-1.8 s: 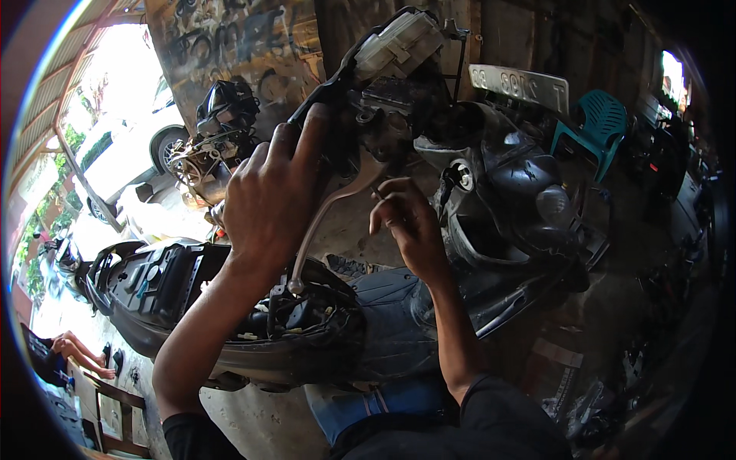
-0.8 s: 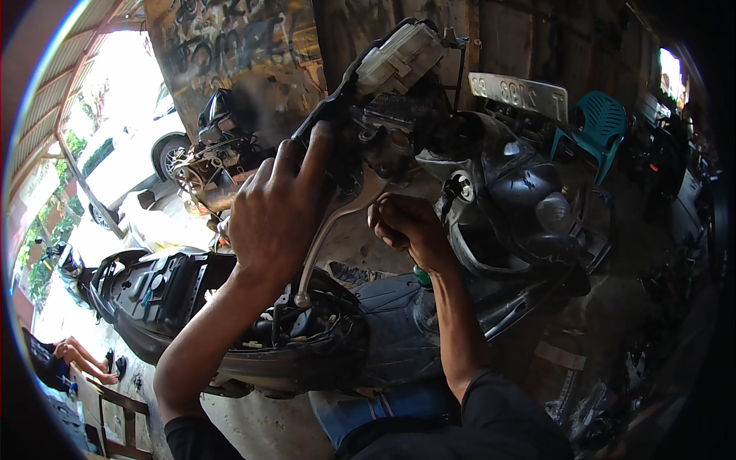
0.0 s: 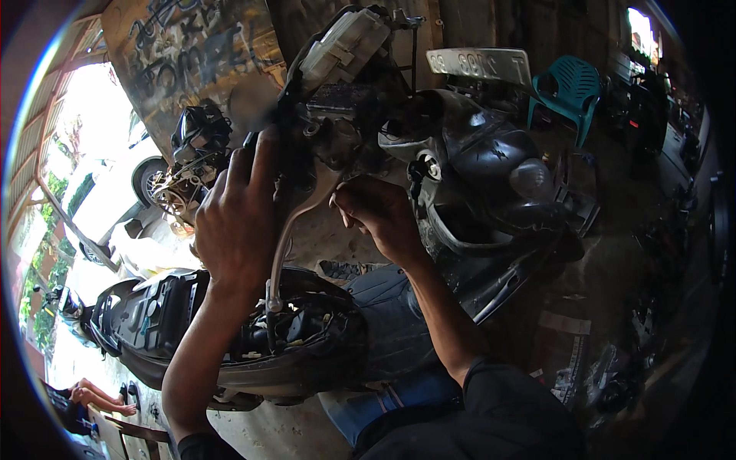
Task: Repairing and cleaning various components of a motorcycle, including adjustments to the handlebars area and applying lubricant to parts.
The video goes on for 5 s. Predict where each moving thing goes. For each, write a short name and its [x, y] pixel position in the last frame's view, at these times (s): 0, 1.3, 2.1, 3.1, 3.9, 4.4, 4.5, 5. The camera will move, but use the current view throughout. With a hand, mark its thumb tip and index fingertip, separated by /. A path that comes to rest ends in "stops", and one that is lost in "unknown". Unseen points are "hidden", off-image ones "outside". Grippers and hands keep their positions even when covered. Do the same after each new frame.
left hand: [283, 184]/[265, 129] [394, 252]/[394, 242] [213, 274]/[210, 261] [285, 207]/[259, 135] unknown
right hand: [340, 191]/[334, 207] [346, 203]/[338, 197] [433, 279]/[421, 269] [422, 274]/[404, 269] [419, 247]/[396, 247] [413, 248]/[391, 248] [413, 250]/[390, 250] [420, 251]/[399, 244]

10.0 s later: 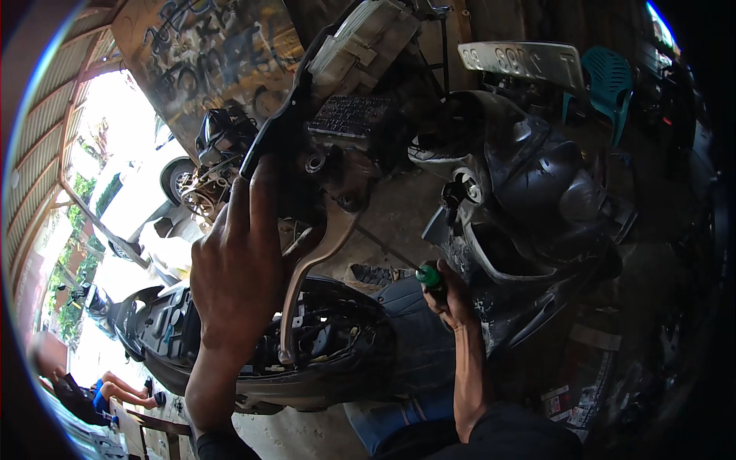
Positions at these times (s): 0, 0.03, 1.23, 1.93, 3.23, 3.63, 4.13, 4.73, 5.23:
green-handled screwdriver: [421, 271] [420, 271] [425, 269] [422, 269] [440, 312] [424, 289] [412, 281] [417, 281] [426, 283]
left hand: [299, 232]/[258, 158] [300, 232]/[258, 158] [262, 224]/[257, 160] [266, 218]/[262, 163] [276, 220]/[248, 210] [275, 232]/[257, 216] [246, 262]/[218, 224] [310, 252]/[306, 226] [283, 264]/[296, 217]
right hand: [444, 265]/[426, 263] [442, 266]/[424, 265] [431, 282]/[424, 266] [436, 270]/[421, 273] [448, 323]/[442, 316] [432, 300]/[422, 290] [420, 293]/[411, 281] [423, 294]/[419, 281] [431, 298]/[427, 285]

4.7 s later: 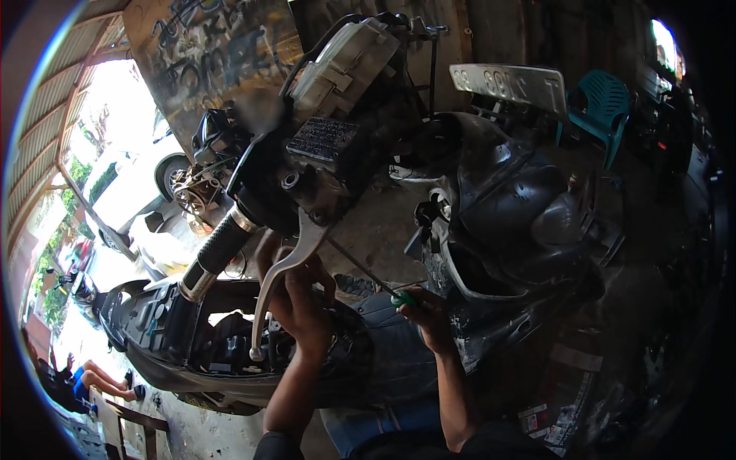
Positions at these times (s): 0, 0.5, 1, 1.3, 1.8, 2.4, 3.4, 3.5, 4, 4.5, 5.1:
left hand: [288, 259]/[287, 234] [263, 268]/[279, 225] [257, 255]/[282, 219] [258, 250]/[279, 275] [248, 244]/[274, 246] [258, 238]/[285, 237] [267, 248]/[282, 210] [268, 249]/[281, 211] [271, 247]/[274, 203] stops

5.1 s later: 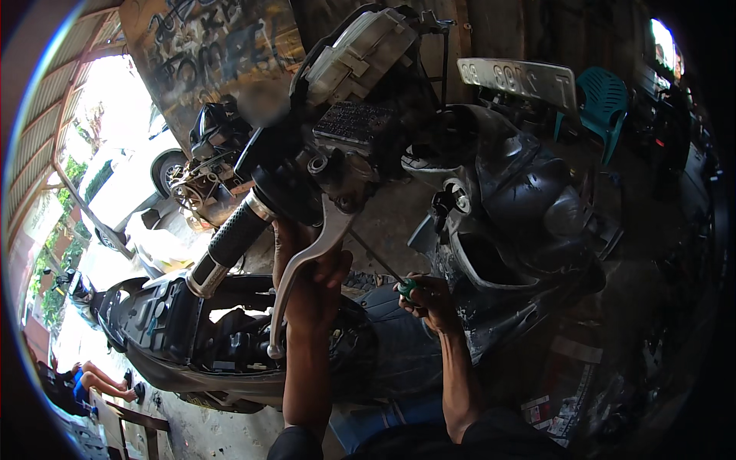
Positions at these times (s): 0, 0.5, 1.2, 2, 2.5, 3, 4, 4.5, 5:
green-handled screwdriver: [403, 283] [401, 272] [374, 262] [357, 263] [379, 270] [386, 268] [390, 266] [384, 272] [384, 275]
left hand: [286, 238]/[281, 196] [285, 237]/[285, 198] [290, 245]/[276, 197] [228, 313]/[242, 307] [277, 254]/[259, 161] [302, 220]/[271, 157] [306, 221]/[274, 157] [297, 221]/[271, 160] [285, 225]/[266, 170]
right hand: [409, 291]/[401, 289] [409, 280]/[401, 277] [381, 273]/[374, 260] [360, 273]/[356, 258] [390, 278]/[383, 265] [408, 268]/[389, 266] [409, 269]/[391, 265] [394, 277]/[375, 277] [396, 275]/[380, 286]

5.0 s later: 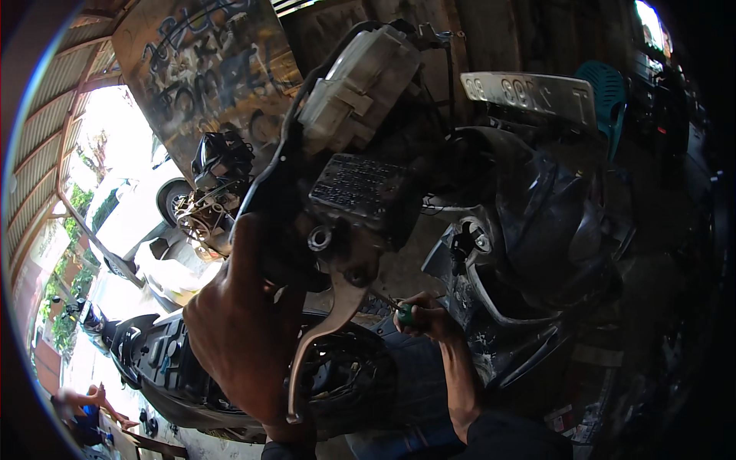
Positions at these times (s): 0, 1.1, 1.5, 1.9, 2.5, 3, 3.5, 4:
green-handled screwdriver: [400, 309] [404, 297] [405, 306] [402, 295] [396, 290] [397, 294] [401, 289] [428, 340]
left hand: [292, 280]/[265, 226] [292, 281]/[258, 221] [294, 275]/[264, 217] [291, 268]/[265, 208] [289, 273]/[261, 213] [291, 273]/[265, 235] [293, 268]/[259, 218] [294, 276]/[264, 207]
right hand: [412, 309]/[396, 320] [419, 298]/[399, 297] [417, 313]/[398, 302] [412, 307]/[400, 295] [392, 306]/[391, 285] [406, 303]/[390, 299] [417, 286]/[401, 301] [443, 342]/[426, 348]

